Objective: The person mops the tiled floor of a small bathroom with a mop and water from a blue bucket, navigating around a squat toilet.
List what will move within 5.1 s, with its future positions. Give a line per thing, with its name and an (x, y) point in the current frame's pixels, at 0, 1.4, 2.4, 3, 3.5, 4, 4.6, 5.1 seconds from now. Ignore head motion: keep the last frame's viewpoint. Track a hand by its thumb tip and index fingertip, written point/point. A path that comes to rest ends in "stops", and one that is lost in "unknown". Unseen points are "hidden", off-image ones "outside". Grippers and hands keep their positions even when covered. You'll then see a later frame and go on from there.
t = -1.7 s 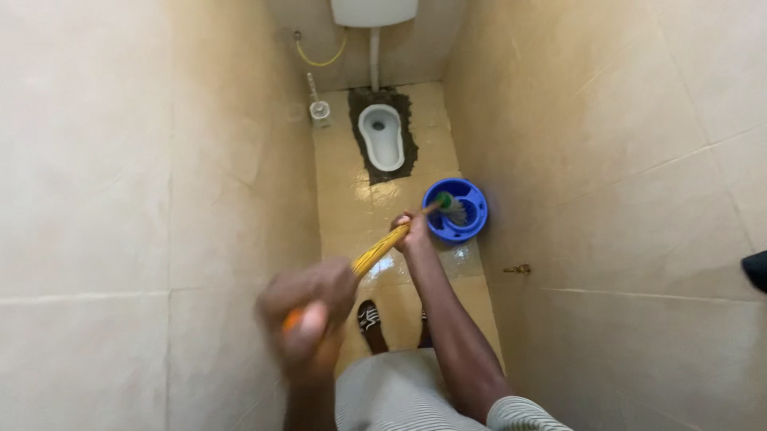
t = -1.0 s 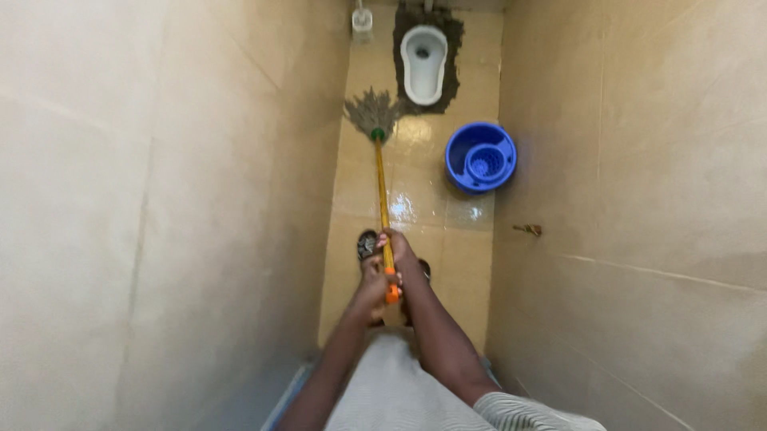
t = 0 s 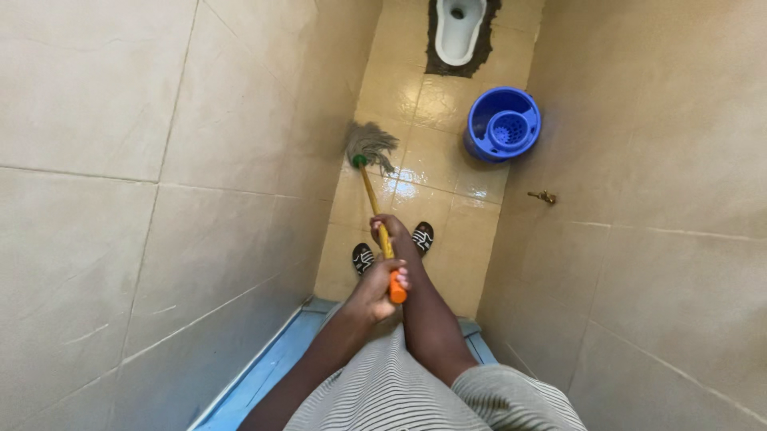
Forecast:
string mop with yellow handle: (375, 206) (392, 189) (456, 94) (502, 9) outside outside outside outside
left hand: (402, 265)/(395, 253) (424, 208)/(421, 208) (434, 139)/(439, 134) (485, 55)/(483, 47) (506, 31)/(497, 33) (502, 39)/(500, 34) (508, 22)/(507, 4) (507, 46)/(505, 44)
right hand: (370, 213)/(372, 216) (417, 213)/(405, 189) (441, 95)/(437, 97) (492, 44)/(487, 51) (517, 30)/(507, 30) outside outside outside

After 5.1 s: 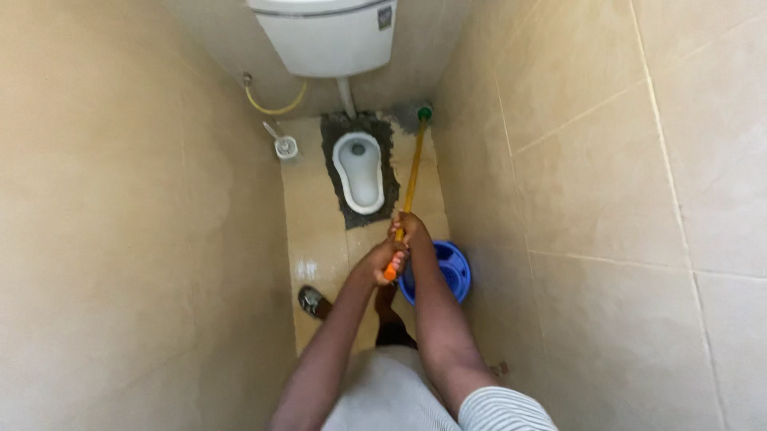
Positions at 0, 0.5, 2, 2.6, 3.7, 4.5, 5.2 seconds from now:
string mop with yellow handle: (411, 187) (395, 255) (349, 281) (379, 279) (307, 328) (335, 362) (390, 405)
left hand: (405, 244)/(403, 241) (375, 337)/(370, 316) (329, 344)/(325, 354) (309, 324)/(315, 327) (320, 411)/(322, 409) outside outside
right hand: (390, 198)/(387, 205) (376, 267)/(379, 264) (336, 292)/(332, 291) (363, 277)/(362, 284) (313, 340)/(317, 339) (335, 358)/(336, 354) (384, 395)/(383, 398)

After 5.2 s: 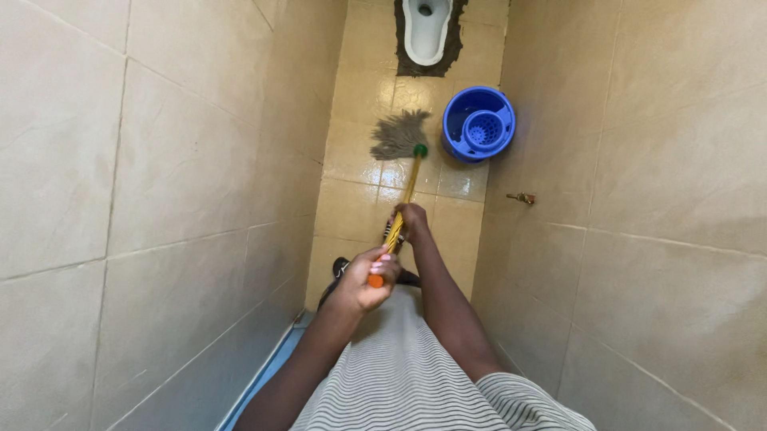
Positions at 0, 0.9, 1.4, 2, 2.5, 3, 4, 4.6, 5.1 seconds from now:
string mop with yellow handle: (409, 195) (391, 241) (395, 243) (328, 216) (419, 242) (396, 244) (413, 169) (445, 91) outside
left hand: (385, 246)/(387, 253) (396, 293)/(400, 303) (345, 284)/(358, 293) (345, 267)/(348, 273) (433, 292)/(431, 301) (348, 272)/(359, 279) (412, 215)/(409, 223) (435, 147)/(431, 148) (460, 21)/(458, 24)
right hand: (396, 204)/(394, 207) (382, 233)/(379, 237) (386, 236)/(387, 240) (333, 223)/(329, 227) (431, 255)/(423, 257) (378, 235)/(377, 237) (399, 172)/(397, 177) (432, 99)/(430, 103) outside/(450, 2)

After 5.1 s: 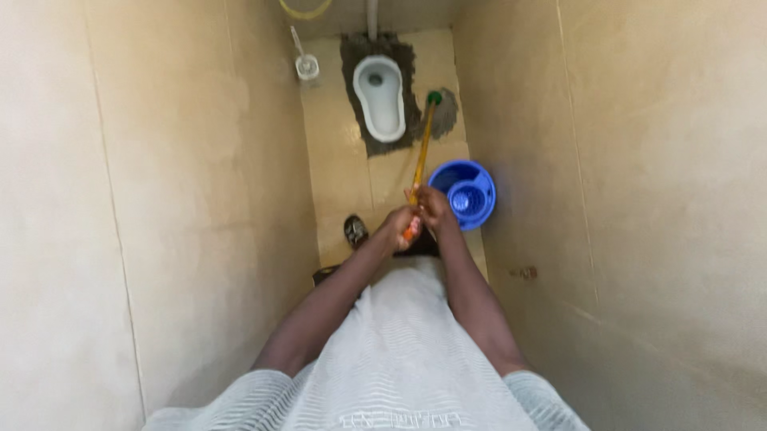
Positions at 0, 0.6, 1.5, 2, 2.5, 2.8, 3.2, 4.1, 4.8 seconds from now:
string mop with yellow handle: (422, 160) (407, 81) (349, 44) (356, 54) (352, 79) (343, 114) (346, 128) (335, 131) (409, 185)
left hand: (423, 203)/(421, 207) (401, 127)/(398, 131) (376, 78)/(374, 83) (393, 97)/(394, 103) (374, 131)/(375, 132) (357, 162)/(359, 164) (379, 169)/(375, 171) (358, 177)/(353, 182) (424, 221)/(420, 229)
right hand: (414, 182)/(409, 184) (385, 116)/(387, 114) (354, 80)/(355, 79) (361, 83)/(363, 79) (356, 111)/(358, 112) (343, 143)/(350, 147) (353, 148)/(353, 142) (345, 170)/(343, 180) (401, 193)/(403, 195)

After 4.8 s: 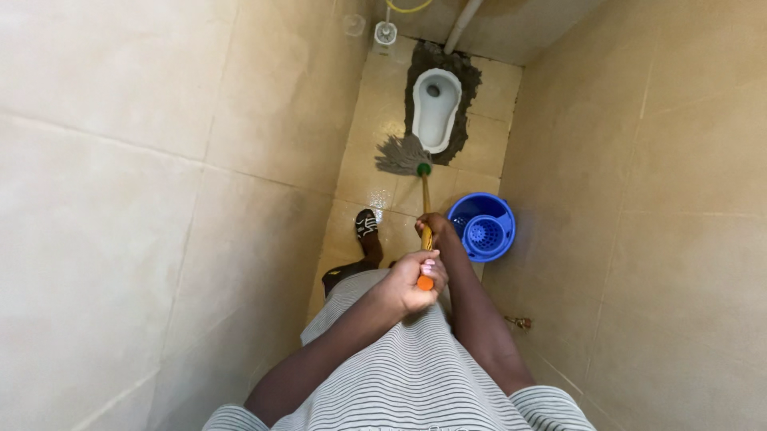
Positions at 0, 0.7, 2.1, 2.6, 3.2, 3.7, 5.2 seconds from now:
string mop with yellow handle: (427, 208) (392, 176) (391, 216) (417, 228) (392, 220) (447, 213) (468, 163)
left hand: (435, 251)/(429, 257) (391, 214)/(396, 216) (403, 263)/(404, 270) (394, 268)/(395, 276) (400, 272)/(407, 279) (426, 249)/(428, 259) (438, 187)/(435, 182)
right hand: (414, 213)/(415, 216) (373, 192)/(369, 197) (383, 249)/(392, 258) (380, 255)/(389, 260) (377, 252)/(387, 259) (416, 226)/(423, 234) (421, 190)/(431, 200)

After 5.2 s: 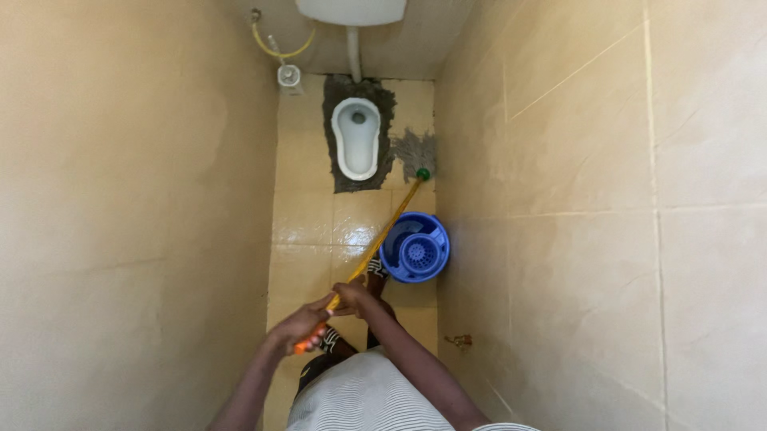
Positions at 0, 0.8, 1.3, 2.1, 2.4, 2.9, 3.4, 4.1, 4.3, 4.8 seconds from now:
string mop with yellow handle: (375, 245) (300, 304) (369, 333) (317, 348) (309, 370) (369, 421) (346, 418) (299, 377) (319, 398) (388, 415)
left hand: (328, 311)/(332, 294) (300, 387)/(290, 365) outside/(379, 402) (323, 416)/(321, 393) outside/(319, 424) outside outside outside/(312, 421) outside outside
right hand: (335, 282)/(354, 281) (298, 345)/(303, 339) (370, 351)/(379, 330) (313, 405)/(316, 407) (313, 415)/(312, 427) (382, 411)/(381, 419) (323, 380)/(315, 397) (305, 418)/outside (329, 406)/(321, 413) (392, 402)/(390, 415)

